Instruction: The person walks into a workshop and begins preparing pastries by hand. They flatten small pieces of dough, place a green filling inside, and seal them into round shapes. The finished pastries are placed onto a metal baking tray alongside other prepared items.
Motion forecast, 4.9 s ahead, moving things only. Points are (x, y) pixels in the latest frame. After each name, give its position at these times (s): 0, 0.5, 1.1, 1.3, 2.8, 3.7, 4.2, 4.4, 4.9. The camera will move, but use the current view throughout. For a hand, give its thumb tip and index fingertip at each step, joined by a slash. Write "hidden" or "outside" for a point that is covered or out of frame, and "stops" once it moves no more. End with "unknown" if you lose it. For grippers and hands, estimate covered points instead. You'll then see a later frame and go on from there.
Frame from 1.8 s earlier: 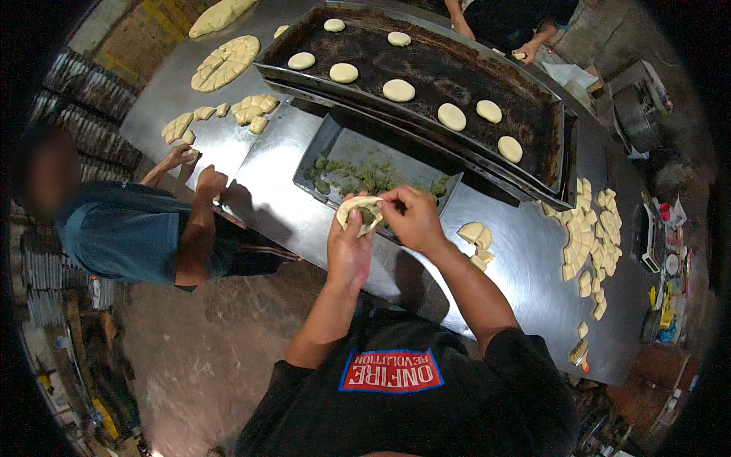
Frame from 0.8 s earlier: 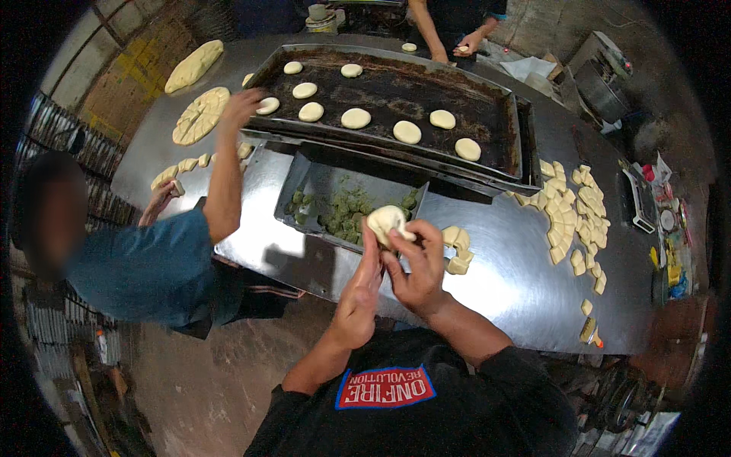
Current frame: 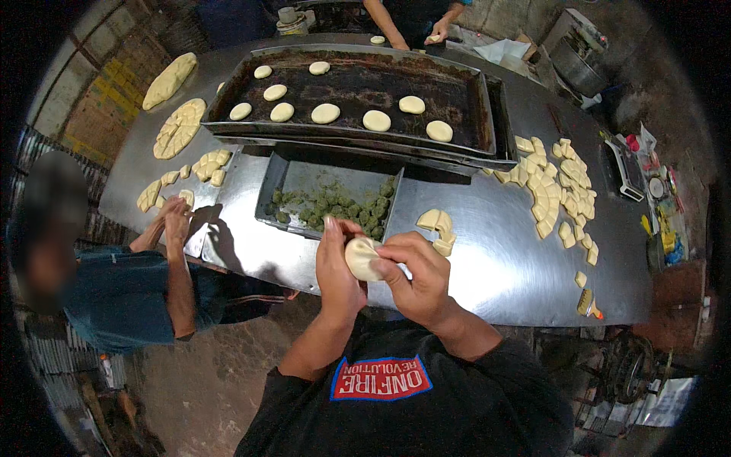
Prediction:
filled dough bun: (364, 258) (413, 256) (454, 268) (446, 280) (359, 95) stops
filled dough bun: hidden hidden hidden hidden (396, 251) (420, 231) (344, 224) (324, 248) (317, 215)
left hand: (324, 223)/(353, 231) (402, 225)/(426, 243) (397, 256)/(395, 258) (400, 250)/(398, 249) (400, 249)/(395, 237) (400, 205)/(414, 223) (324, 223)/(347, 219) (308, 239)/(324, 233) (303, 219)/(319, 210)
right hand: (369, 273)/(377, 249) (424, 261)/(426, 248) (459, 239)/(461, 234) (434, 247)/(447, 228) (448, 221)/(449, 215) (415, 229)/(424, 233) (355, 244)/(345, 235) (344, 205)/(340, 190) (324, 236)/(321, 218)

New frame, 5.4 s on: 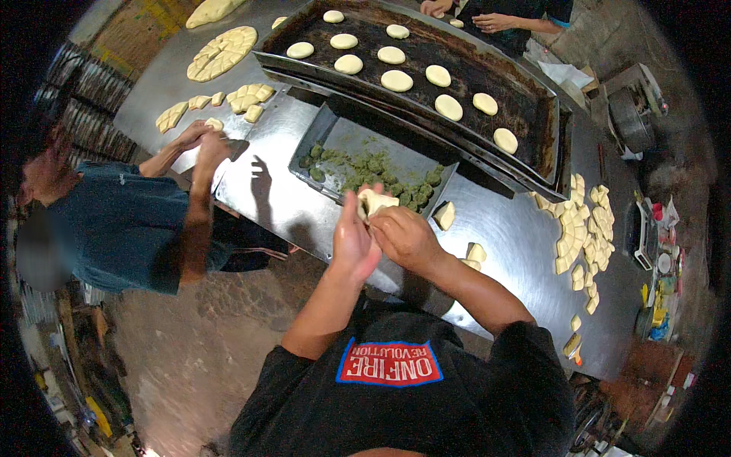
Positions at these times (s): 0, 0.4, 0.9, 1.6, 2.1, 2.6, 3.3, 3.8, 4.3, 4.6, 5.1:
filled dough bun: (377, 205) (405, 224) (430, 214) (426, 277) (439, 263) (494, 288) (482, 290) (494, 156) (483, 51) stops
wedge of dough: (444, 215) (444, 215) (444, 215) (444, 215) (444, 215) (444, 215) (440, 238) (436, 256) (444, 248) (461, 241) (421, 261)
left hand: (351, 192)/(376, 186) (392, 227)/(402, 199) (409, 255)/(405, 199) (401, 238)/(415, 240) (427, 212)/(448, 235) (456, 255)/(454, 256) (437, 217)/(438, 199) (437, 266)/(435, 251) (446, 264)/(446, 236) (459, 245)/(454, 225) (410, 263)/(404, 249)
right hand: (376, 230)/(377, 220) (407, 238)/(423, 213) (421, 240)/(429, 226) (435, 281)/(440, 250) (452, 272)/(455, 255) (492, 291)/(493, 290) (486, 272)/(495, 262) (505, 166)/(497, 151) (478, 135)/(468, 125) (479, 245)/(475, 226) (455, 215)/(449, 196)

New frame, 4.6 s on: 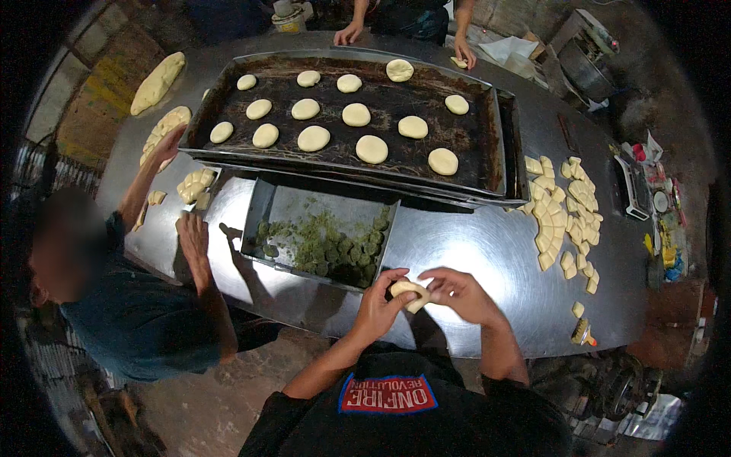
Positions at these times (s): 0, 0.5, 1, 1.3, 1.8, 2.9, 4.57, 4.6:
wedge of dough: (409, 294) (391, 308) stops
piece of dough: (440, 299) (440, 299) (440, 299) (440, 299) hidden hidden (476, 288) (471, 292)
dark metal baking tray: hidden hidden (447, 136) (447, 136) (369, 123) (365, 162) (380, 134) (380, 134)
left hand: (412, 294)/(405, 273) (382, 309)/(373, 298) (360, 338)/(345, 322) (350, 372)/(343, 354) (335, 373)/(322, 362) (223, 202)/(210, 207) (454, 265)/(451, 252) (451, 263)/(451, 251)
right hand: (431, 291)/(424, 272) (400, 267)/(390, 248) (379, 301)/(368, 276) (379, 295)/(375, 270) (372, 183)/(380, 169) (373, 239)/(389, 234) (478, 285)/(487, 274) (470, 284)/(478, 274)

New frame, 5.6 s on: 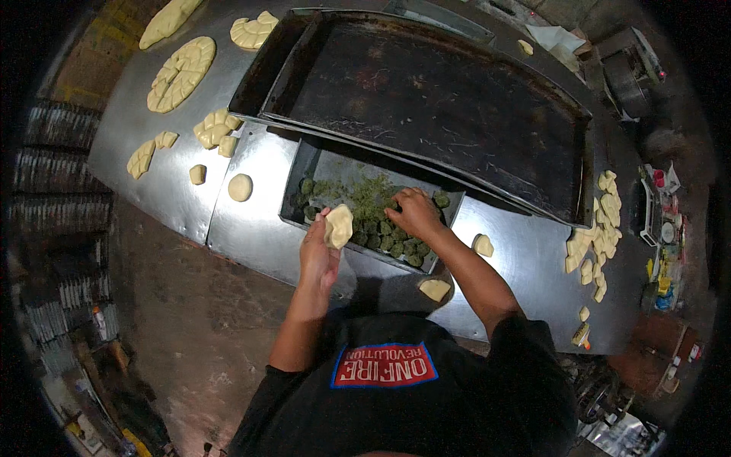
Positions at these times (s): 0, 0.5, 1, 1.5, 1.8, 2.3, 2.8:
piece of dough: (338, 226) (359, 224) (383, 243) (411, 270) (425, 302) (424, 342) (453, 310)
green filling ball: (395, 207) (366, 228) (380, 244) hidden hidden hidden hidden
left hand: (317, 214)/(331, 207) (354, 217)/(356, 201) (371, 251)/(380, 222) (421, 315)/(381, 243) (403, 306)/(398, 259) (401, 306)/(418, 297) (451, 246)/(470, 280)
right hand: (388, 211)/(396, 200) (377, 225)/(381, 202) (393, 278)/(384, 268) (410, 295)/(427, 292) (437, 313)/(449, 288) (440, 347)/(444, 325) (465, 325)/(471, 310)

